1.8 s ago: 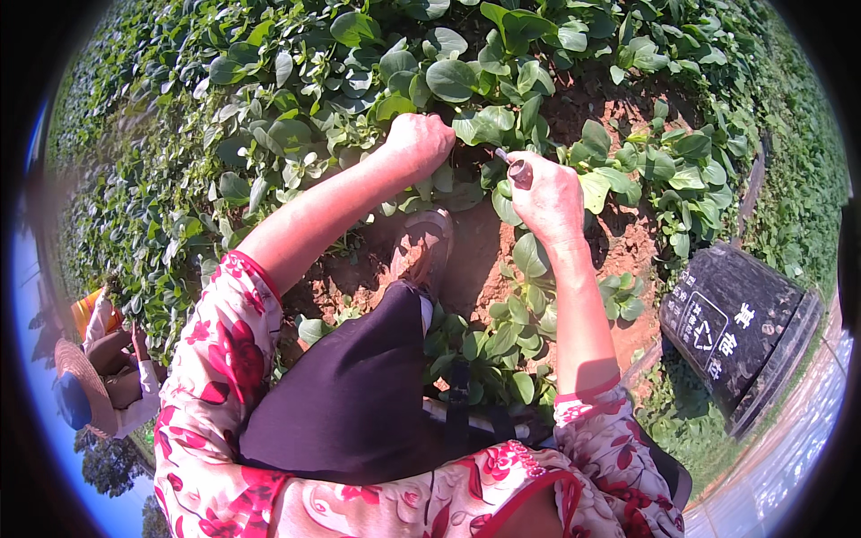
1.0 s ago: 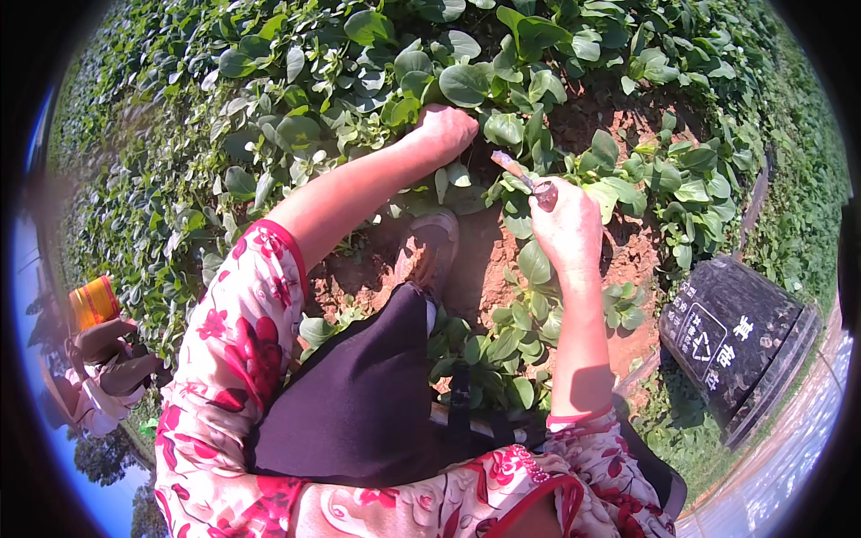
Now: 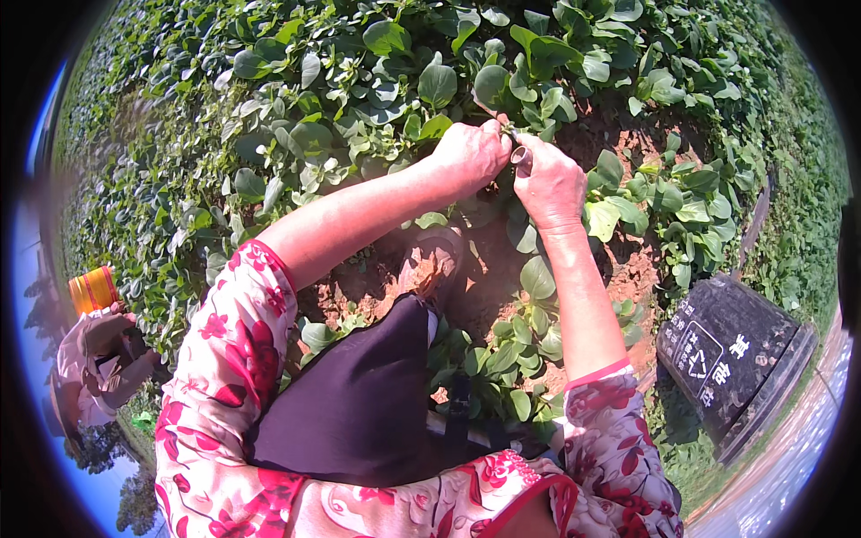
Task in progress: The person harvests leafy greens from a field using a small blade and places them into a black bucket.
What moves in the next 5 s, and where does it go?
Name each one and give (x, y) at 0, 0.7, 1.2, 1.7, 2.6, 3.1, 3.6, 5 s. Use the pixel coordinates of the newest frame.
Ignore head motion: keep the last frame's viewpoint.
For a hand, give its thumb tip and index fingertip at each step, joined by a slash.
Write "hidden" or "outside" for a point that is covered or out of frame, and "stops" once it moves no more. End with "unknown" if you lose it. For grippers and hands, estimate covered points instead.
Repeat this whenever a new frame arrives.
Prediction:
small metal weeding blade: (518, 152) (507, 124) (507, 121) (510, 115) (508, 119) (511, 133) (507, 133) (501, 97)
bunch of leafy greens with roots: (507, 129) hidden hidden hidden hidden hidden hidden (424, 73)
left hand: (490, 163)/(488, 146) (463, 106)/(455, 113) (485, 89)/(475, 79) (449, 91)/(446, 85) (445, 92)/(445, 80) (443, 91)/(443, 82) (442, 94)/(438, 89) (428, 83)/(420, 92)
right hand: (524, 155)/(521, 143) (530, 148)/(527, 137) (521, 135)/(517, 124) (518, 118)/(521, 111) (512, 129)/(512, 123) (508, 141)/(512, 134) (523, 147)/(517, 136) (519, 120)/(518, 111)

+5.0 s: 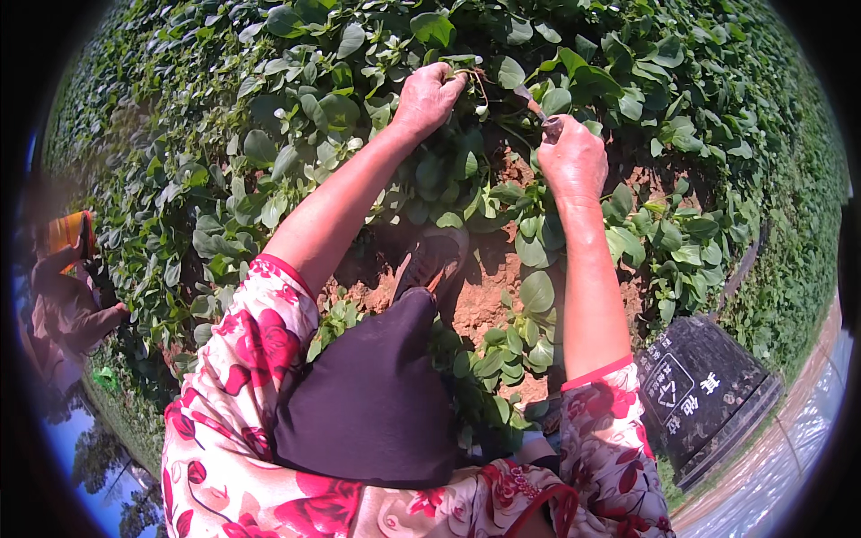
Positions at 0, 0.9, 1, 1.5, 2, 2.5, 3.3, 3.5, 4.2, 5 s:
small metal weeding blade: (538, 112) (536, 149) (525, 134) (506, 154) (488, 194) (493, 160) (498, 213) (509, 191) (503, 164) (505, 146)
bunch of leafy greens with roots: (465, 70) (486, 60) (474, 57) (442, 56) hidden hidden (469, 162) (455, 156) hidden hidden
left hand: (468, 81)/(456, 87) (487, 104)/(486, 99) (486, 99)/(482, 98) (436, 60)/(443, 60) (460, 135)/(456, 129) (454, 113)/(450, 113) (442, 182)/(445, 168) (437, 194)/(440, 181) (426, 127)/(421, 124) (448, 132)/(443, 125)
right hand: (551, 138)/(550, 128) (526, 145)/(531, 144) (520, 139)/(524, 137) (520, 183)/(519, 170) (500, 229)/(500, 204) (497, 178)/(496, 169) (503, 242)/(508, 223) (518, 237)/(523, 218) (521, 192)/(512, 182) (519, 156)/(510, 148)

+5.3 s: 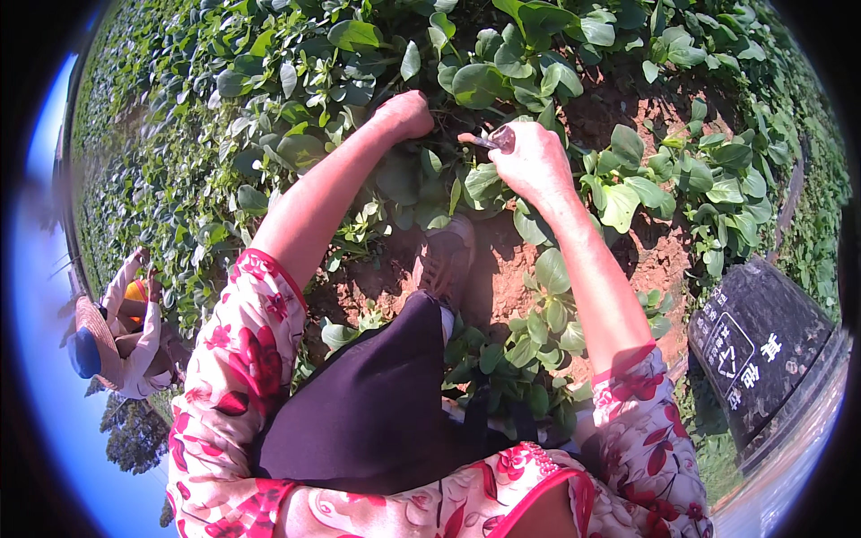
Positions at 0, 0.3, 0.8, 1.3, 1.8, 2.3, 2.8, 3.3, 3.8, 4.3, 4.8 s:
small metal weeding blade: (483, 141) (481, 165) (491, 166) (512, 185) (502, 185) (492, 157) (486, 165) (488, 225) (534, 266) (520, 249) (503, 228)
bunch of leafy greens with roots: hidden hidden hidden (434, 60) (470, 111) (467, 135) (452, 114) (433, 97) (780, 203) (785, 433) hidden
left hand: (425, 118)/(423, 115) (425, 122)/(424, 122) (436, 120)/(438, 121) (416, 73)/(422, 68) (459, 140)/(451, 129) (451, 147)/(443, 137) (455, 131)/(447, 130) (426, 124)/(422, 135) (770, 244)/(756, 211) unknown
right hand: (495, 151)/(497, 145) (506, 182)/(509, 174) (501, 179)/(504, 167) (521, 201)/(525, 194) (515, 206)/(515, 197) (514, 177)/(511, 176) (511, 185)/(507, 176) (500, 227)/(505, 224) (539, 310)/(549, 297) (590, 343)/(596, 327) (540, 283)/(546, 260)

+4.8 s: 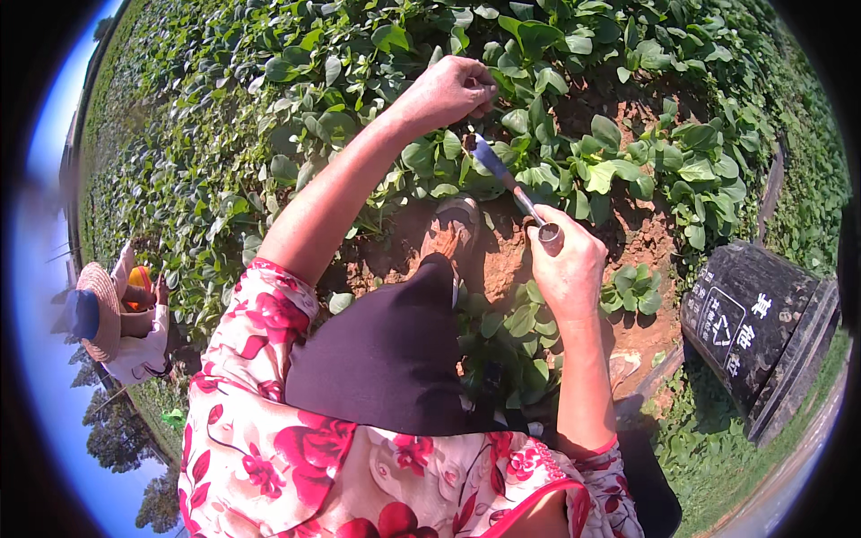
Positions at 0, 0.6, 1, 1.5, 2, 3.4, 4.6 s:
small metal weeding blade: (509, 182) (473, 109) (470, 164) (477, 168) (463, 165) (473, 158) (463, 180)
small bunch of thin green sprigs: hidden (422, 113) (418, 108) (426, 118) (394, 128) hidden hidden
left hand: (499, 94)/(496, 93) (438, 137)/(436, 133) (408, 126)/(412, 110) (416, 132)/(417, 130) (419, 164)/(422, 160) (439, 136)/(438, 135) (420, 198)/(418, 193)
right hand: (540, 228)/(544, 209) (496, 138)/(493, 127) (505, 195)/(495, 176) (499, 189)/(483, 169) (489, 183)/(474, 165) (495, 184)/(490, 167) (483, 213)/(477, 195)

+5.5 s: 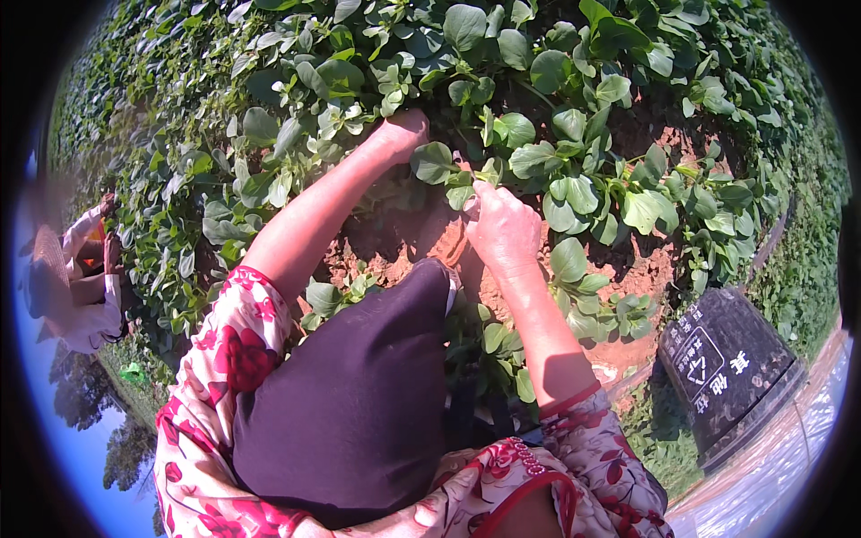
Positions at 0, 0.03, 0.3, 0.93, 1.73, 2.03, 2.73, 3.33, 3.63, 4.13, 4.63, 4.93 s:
small metal weeding blade: (467, 175) (464, 174) (468, 181) (483, 161) (472, 153) (464, 147) (464, 126) (501, 115) (456, 142) (437, 132) (442, 136) (488, 139)
small bunch of thin green sprigs: hidden hidden (446, 115) hidden hidden hidden hidden (406, 69) (388, 71) (382, 55) (380, 46) (398, 43)
left hand: (416, 146)/(417, 141) (417, 144)/(416, 140) (423, 134)/(421, 132) (445, 112)/(453, 88) (432, 107)/(430, 107) (422, 108)/(424, 100) (401, 136)/(405, 124) (405, 107)/(408, 98) (393, 105)/(396, 93) (394, 100)/(384, 91) (381, 74)/(380, 71) (425, 85)/(420, 77)
right hand: (474, 214)/(480, 202) (472, 215)/(477, 204) (480, 219)/(475, 204) (492, 193)/(490, 175) (474, 168)/(473, 149) (463, 177)/(469, 154) (479, 155)/(473, 132) (515, 142)/(518, 126) (471, 176)/(470, 159) (448, 158)/(446, 147) (452, 166)/(451, 145) (493, 171)/(495, 148)

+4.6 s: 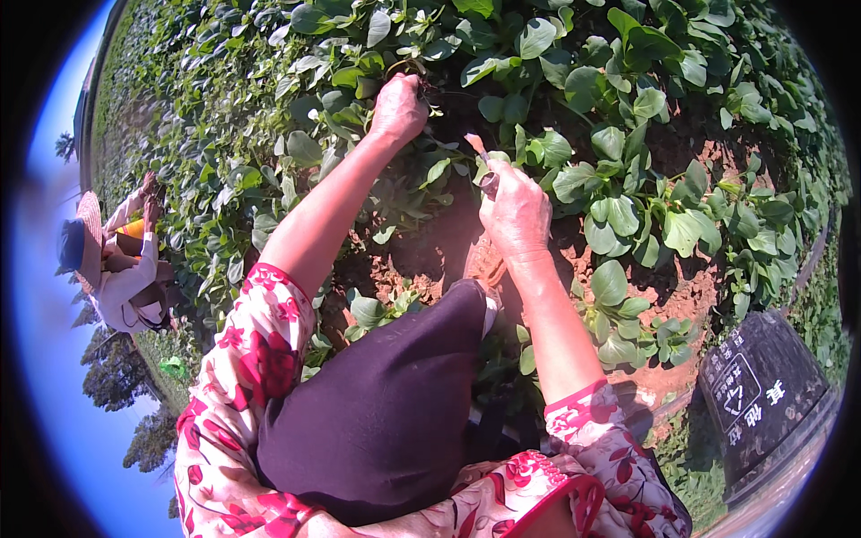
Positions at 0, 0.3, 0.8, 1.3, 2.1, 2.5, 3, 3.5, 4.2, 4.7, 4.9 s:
small metal weeding blade: (483, 157) (528, 161) (506, 151) (556, 98) (488, 141) (459, 109) (475, 107) (489, 112) (517, 99) (467, 71) (465, 55)
small bunch of thin green sprigs: (420, 67) (436, 64) (456, 58) (476, 52) hidden hidden hidden hidden hidden hidden hidden
left hand: (423, 95)/(422, 92) (465, 107)/(460, 98) (490, 111)/(493, 99) (488, 111)/(484, 104) (427, 68)/(428, 59) (440, 61)/(437, 60) (426, 58)/(425, 59) (411, 101)/(421, 91) (434, 51)/(436, 42) (424, 45)/(421, 40) (419, 48)/(415, 44)
right hand: (494, 187)/(492, 167) (533, 193)/(536, 170) (519, 161)/(516, 138) (563, 116)/(568, 106) (488, 139)/(488, 126) (473, 116)/(472, 113) (469, 110)/(474, 109) (494, 115)/(495, 110) (510, 98)/(514, 92) (468, 77)/(467, 72) (467, 65)/(467, 61)

